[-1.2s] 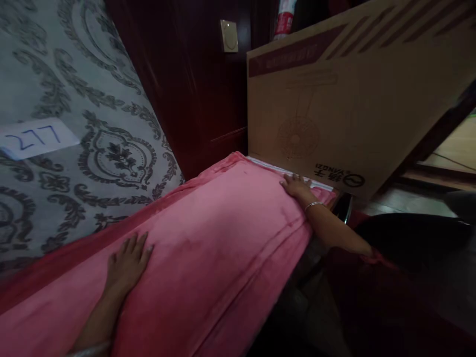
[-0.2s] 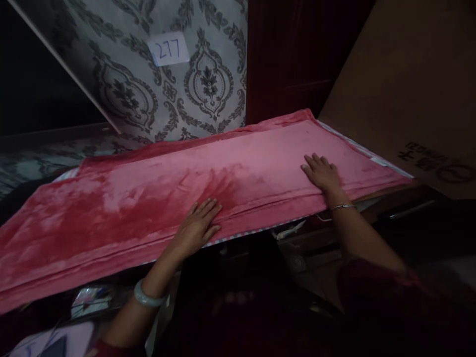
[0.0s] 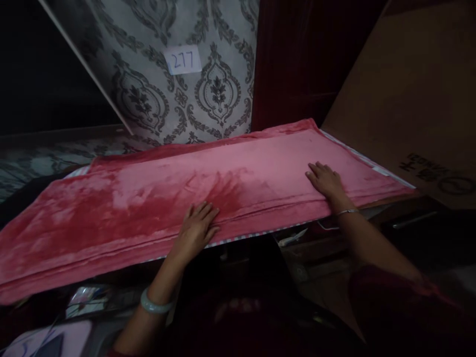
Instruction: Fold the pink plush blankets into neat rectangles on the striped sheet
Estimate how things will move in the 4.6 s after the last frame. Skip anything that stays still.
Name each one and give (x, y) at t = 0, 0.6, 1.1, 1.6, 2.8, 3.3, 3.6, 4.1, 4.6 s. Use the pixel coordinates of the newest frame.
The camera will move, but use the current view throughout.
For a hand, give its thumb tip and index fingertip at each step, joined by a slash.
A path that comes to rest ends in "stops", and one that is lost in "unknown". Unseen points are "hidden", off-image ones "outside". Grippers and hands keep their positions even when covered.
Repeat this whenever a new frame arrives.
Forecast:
pink plush blanket: (212, 188) (218, 183) (221, 185) (225, 188) (207, 194) (205, 192) (201, 192) (205, 188) (205, 188)
left hand: (216, 226)/(218, 210) (204, 219)/(212, 210) (174, 233)/(184, 215) (173, 239)/(182, 216) (141, 251)/(147, 229) (145, 246)/(149, 236) (145, 243)/(150, 235) (185, 200)/(185, 186) (205, 198)/(205, 184)
right hand: (308, 172)/(309, 166) (252, 212)/(242, 195) (261, 211)/(247, 202) (262, 212)/(248, 203) (228, 206)/(217, 191) (151, 227)/(144, 214) (202, 196)/(199, 184) (221, 192)/(217, 178) (318, 165)/(321, 158)

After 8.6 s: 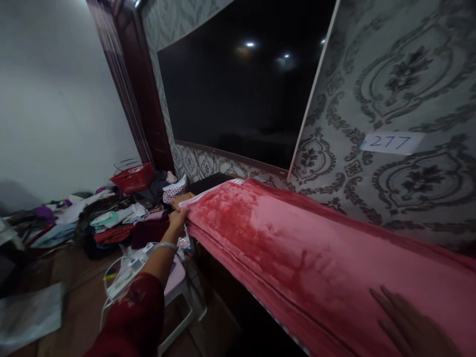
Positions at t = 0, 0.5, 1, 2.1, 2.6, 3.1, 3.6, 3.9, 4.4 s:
pink plush blanket: hidden (390, 291) (433, 312) (405, 283) (407, 290) (406, 292) (406, 291) (403, 295) (402, 293)

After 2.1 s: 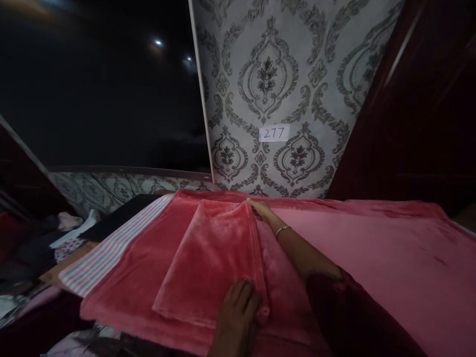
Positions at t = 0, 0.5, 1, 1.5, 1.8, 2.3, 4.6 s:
pink plush blanket: (309, 253) (312, 255) (311, 257) (311, 260) (310, 265) (308, 267) (296, 253)
left hand: (249, 304)/(260, 295) (255, 310)/(266, 301) (256, 313)/(270, 300) (258, 314)/(271, 298) (234, 312)/(245, 282) (165, 303)/(171, 271) (163, 306)/(167, 285)
right hand: (245, 200)/(249, 207) (255, 204)/(259, 201) (254, 205)/(258, 198) unknown

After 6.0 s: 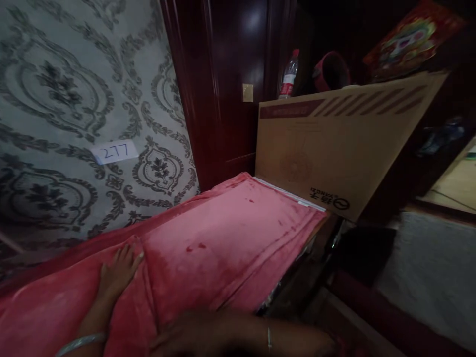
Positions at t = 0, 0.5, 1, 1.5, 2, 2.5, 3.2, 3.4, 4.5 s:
pink plush blanket: (186, 263) (190, 259) (198, 255) (202, 251) (203, 251) (203, 248) (207, 238) (207, 243) (201, 246)
right hand: outside (295, 209)/(297, 199) (302, 208)/(304, 206) (272, 189)/(271, 185) (253, 184)/(254, 185) (250, 176)/(250, 178) (256, 184)/(258, 183) (272, 189)/(271, 189) (302, 205)/(305, 206)

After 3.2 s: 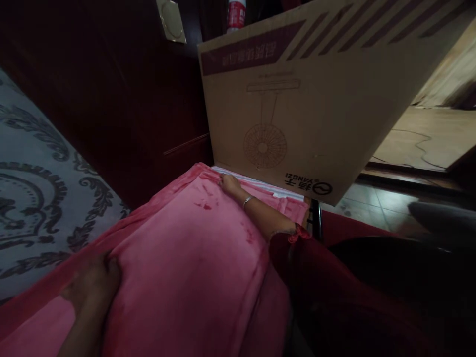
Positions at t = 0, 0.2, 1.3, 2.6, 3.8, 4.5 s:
pink plush blanket: (145, 302) (145, 316) (133, 326) (142, 325) (177, 290) (198, 274)
left hand: (111, 254)/(114, 254) (112, 256)/(112, 253) (253, 314)/(250, 292) (208, 285)/(205, 255) (184, 191)/(181, 193) (194, 183)/(189, 185)
right hand: (217, 182)/(220, 179) (238, 186)/(238, 185) (278, 202)/(281, 201) (279, 200)/(278, 201) unknown

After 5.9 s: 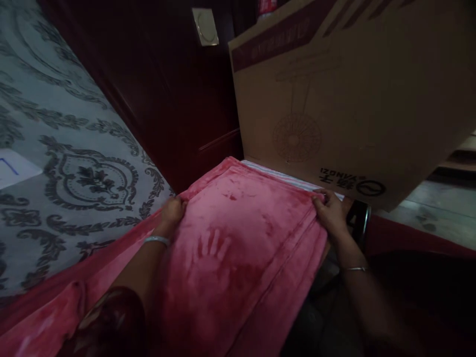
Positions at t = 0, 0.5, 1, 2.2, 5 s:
pink plush blanket: (193, 288) (182, 287) (166, 310) outside outside
left hand: (188, 202)/(186, 202) (232, 241)/(225, 219) (174, 240)/(188, 238) (167, 242)/(153, 223) outside/(124, 344)
right hand: (314, 196)/(314, 193) (311, 197)/(312, 195) (271, 199)/(266, 192) outside outside

